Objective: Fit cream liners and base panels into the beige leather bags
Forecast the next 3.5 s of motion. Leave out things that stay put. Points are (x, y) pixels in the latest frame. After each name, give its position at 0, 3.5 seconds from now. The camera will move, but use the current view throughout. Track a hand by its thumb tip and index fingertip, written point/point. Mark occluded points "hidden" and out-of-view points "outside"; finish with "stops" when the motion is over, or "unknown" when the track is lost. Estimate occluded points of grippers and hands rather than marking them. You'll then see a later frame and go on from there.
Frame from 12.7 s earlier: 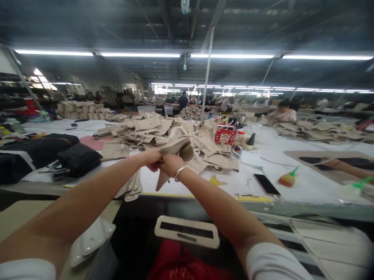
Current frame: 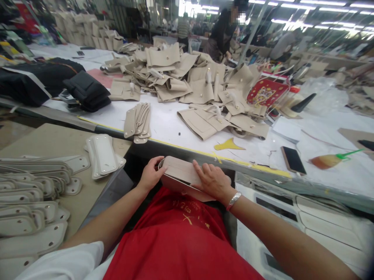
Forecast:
cream liner with base panel: (183, 173) (189, 178)
left hand: (166, 166)/(164, 157) (166, 167)/(162, 173)
right hand: (193, 184)/(194, 163) (220, 192)/(217, 197)

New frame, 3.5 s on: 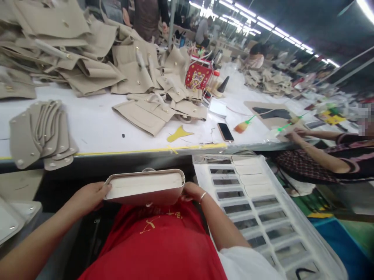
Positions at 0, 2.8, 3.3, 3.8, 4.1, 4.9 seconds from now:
left hand: (113, 185)/(109, 193) (111, 184)/(107, 194) (111, 183)/(108, 193) (104, 177)/(106, 192) (110, 183)/(105, 192) (112, 180)/(105, 191)
right hand: (180, 185)/(179, 189) (173, 182)/(174, 189) (183, 180)/(184, 185) (176, 179)/(183, 188) (182, 182)/(184, 186) (181, 179)/(184, 186)

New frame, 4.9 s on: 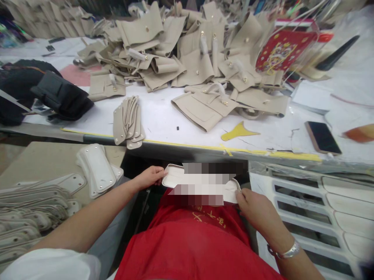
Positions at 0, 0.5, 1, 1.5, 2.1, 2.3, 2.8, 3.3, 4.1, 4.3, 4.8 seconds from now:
beige leather bag: (200, 198) (195, 195) (191, 195) (191, 196) (190, 194) (192, 195) (195, 198) (196, 191) (204, 199) (206, 199) (203, 196)
cream liner with base panel: (200, 183) (196, 183) (193, 184) (192, 185) (192, 184) (193, 184) (196, 185) (197, 181) (206, 191) (207, 192) (204, 189)
left hand: (170, 171)/(163, 179) (222, 206)/(228, 194) (221, 205)/(231, 195) (224, 209)/(230, 195) (221, 211)/(230, 195) (224, 213)/(230, 197) (162, 165)/(158, 169) (171, 172)/(163, 172) (212, 181)/(219, 184) (212, 184)/(219, 186) (209, 182)/(215, 184)
right hand: (239, 194)/(242, 203) (242, 194)/(242, 202) (239, 193)/(239, 199) (240, 192)/(240, 200) (238, 192)/(240, 195) (232, 192)/(241, 196) (232, 191)/(239, 202) (229, 191)/(240, 200) (231, 185)/(226, 184) (234, 186)/(227, 186) (219, 182)/(226, 180)

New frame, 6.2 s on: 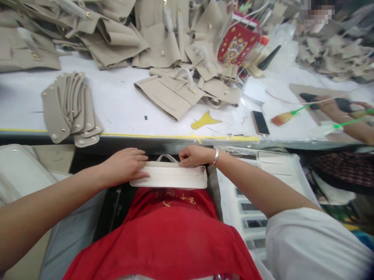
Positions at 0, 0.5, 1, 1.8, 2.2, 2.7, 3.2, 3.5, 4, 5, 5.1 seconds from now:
right hand: (182, 165)/(188, 164) (203, 195)/(201, 194) (204, 192)/(202, 193) (199, 187)/(195, 197) (192, 183)/(187, 190) (185, 182)/(179, 188) (177, 181)/(171, 189) (172, 181)/(167, 189) (170, 183)/(166, 189) (151, 179)/(148, 189) (148, 178)/(144, 189)

